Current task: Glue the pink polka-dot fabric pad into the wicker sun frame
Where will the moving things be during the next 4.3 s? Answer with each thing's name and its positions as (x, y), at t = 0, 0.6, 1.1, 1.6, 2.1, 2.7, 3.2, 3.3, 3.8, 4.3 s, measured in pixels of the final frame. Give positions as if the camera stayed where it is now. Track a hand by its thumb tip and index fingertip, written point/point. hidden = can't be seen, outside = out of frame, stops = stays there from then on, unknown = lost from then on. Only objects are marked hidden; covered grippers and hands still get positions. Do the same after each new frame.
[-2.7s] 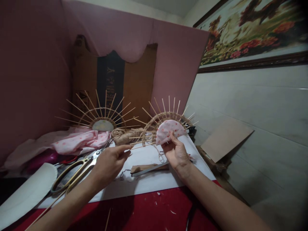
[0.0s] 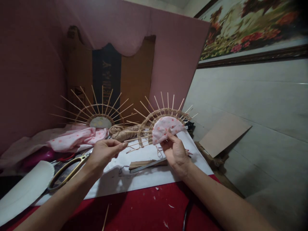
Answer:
wicker sun frame with pink polka-dot pad: (164, 122) (162, 123) (159, 125) (160, 126) (161, 125) (164, 122) (162, 123) (161, 123) (152, 129) (143, 131)
left hand: (129, 143)/(122, 152) (128, 145)/(125, 151) (133, 146)/(132, 153) (135, 153)/(135, 150) (132, 151)/(136, 148) (126, 142)/(118, 141) (124, 147)/(123, 145) (126, 147)/(124, 143) (118, 142)/(118, 139) (113, 143)/(114, 140)
right hand: (166, 131)/(169, 127) (164, 130)/(166, 130) (159, 133)/(160, 130) (161, 133)/(162, 130) (162, 134)/(164, 129) (165, 131)/(168, 127) (163, 132)/(166, 130) (162, 132)/(165, 129) (157, 136)/(155, 139) (151, 138)/(152, 140)

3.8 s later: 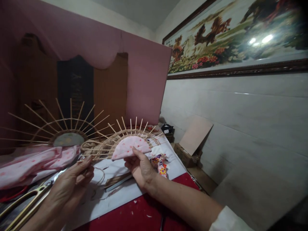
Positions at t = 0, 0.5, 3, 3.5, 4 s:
wicker sun frame with pink polka-dot pad: (129, 141) (120, 144) (114, 145) stops
right hand: (134, 148)/(133, 151) (129, 150)/(130, 152) (123, 154)/(119, 160) (122, 154)/(119, 161) (128, 146)/(126, 149)

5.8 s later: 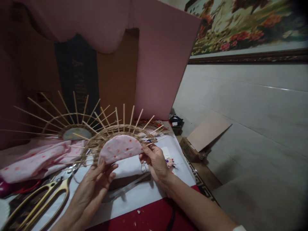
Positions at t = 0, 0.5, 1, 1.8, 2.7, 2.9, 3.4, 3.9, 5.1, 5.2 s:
wicker sun frame with pink polka-dot pad: (118, 142) (117, 151) (109, 160) (103, 160) stops
left hand: (109, 163)/(107, 159) (113, 165)/(118, 162) (115, 167)/(128, 165) (116, 166)/(119, 163) stops
right hand: (144, 144)/(143, 148) (140, 152)/(140, 155) (135, 160)/(137, 164) (140, 152)/(142, 154) (144, 149)/(141, 153) (144, 148)/(141, 154) (143, 148)/(142, 153) (143, 148)/(142, 153) (144, 149)/(148, 147) (144, 150)/(147, 147)

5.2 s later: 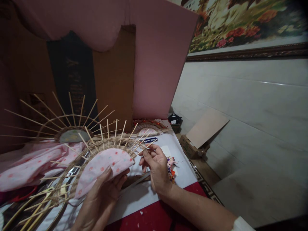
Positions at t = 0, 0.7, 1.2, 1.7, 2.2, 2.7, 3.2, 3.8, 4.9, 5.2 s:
wicker sun frame with pink polka-dot pad: (101, 161) (101, 160) (103, 160) (102, 161) (103, 162) (103, 162) (104, 163) (108, 164) stops
left hand: (116, 169)/(118, 164) (113, 171)/(114, 164) (114, 170)/(115, 163) (114, 170)/(117, 163) (117, 170)/(120, 165) (118, 171)/(123, 166) (118, 171)/(123, 167) (119, 173)/(125, 168) (124, 172)/(130, 164) (124, 173)/(130, 164)
right hand: (144, 150)/(147, 147) (146, 149)/(144, 153) (147, 148)/(145, 153) (159, 145)/(161, 138) (146, 154)/(145, 145) (147, 151)/(145, 147) (147, 151)/(145, 148) (146, 156)/(140, 151) (141, 157)/(136, 148) (140, 159)/(134, 150)

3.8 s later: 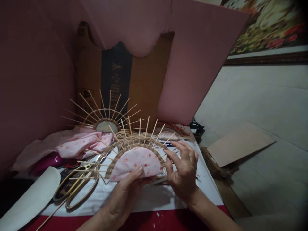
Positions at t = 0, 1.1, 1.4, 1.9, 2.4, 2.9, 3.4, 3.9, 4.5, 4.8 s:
wicker sun frame with pink polka-dot pad: (135, 155) (136, 156) (136, 156) (131, 152) (127, 146) (136, 151) (148, 147) (143, 147) (141, 150) (143, 147)
left hand: (143, 166)/(149, 163) (148, 167)/(153, 161) (148, 168)/(153, 161) (142, 163)/(146, 160) (134, 156)/(138, 153) (142, 163)/(147, 162) (139, 163)/(137, 175) (105, 141)/(107, 138) (131, 139)/(137, 123) (132, 136)/(139, 122)
right hand: (169, 157)/(164, 151) (164, 157)/(160, 147) (164, 159)/(159, 149) (161, 172)/(157, 166) (152, 168)/(151, 160) (159, 165)/(158, 164) (164, 154)/(167, 155) (160, 156)/(164, 157) (159, 157)/(162, 159) (162, 155)/(163, 156)

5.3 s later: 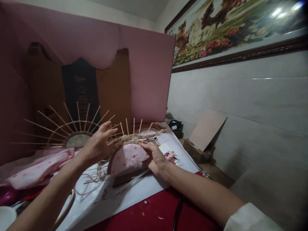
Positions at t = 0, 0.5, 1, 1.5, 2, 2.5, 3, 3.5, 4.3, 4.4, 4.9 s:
wicker sun frame with pink polka-dot pad: (127, 150) (130, 150) (130, 151) (129, 152) (129, 153) (128, 154) (128, 154) (131, 153) (131, 152) (130, 151) (141, 125)
left hand: (117, 141)/(118, 130) (118, 142)/(121, 132) (117, 142)/(121, 133) (120, 144)/(120, 137) (121, 142)/(119, 138) (123, 141)/(118, 137) (124, 139)/(118, 133) (114, 142)/(110, 127) (118, 144)/(117, 131) (119, 141)/(115, 128) (131, 148)/(133, 153)
right hand: (142, 146)/(142, 143) (145, 138)/(142, 137) (146, 139)/(142, 137) (145, 140)/(141, 137) (144, 141)/(140, 138) (143, 140)/(140, 138) (143, 141)/(140, 138) (147, 138)/(144, 138) (148, 138)/(144, 138) (148, 137)/(145, 138) (161, 118)/(159, 118)

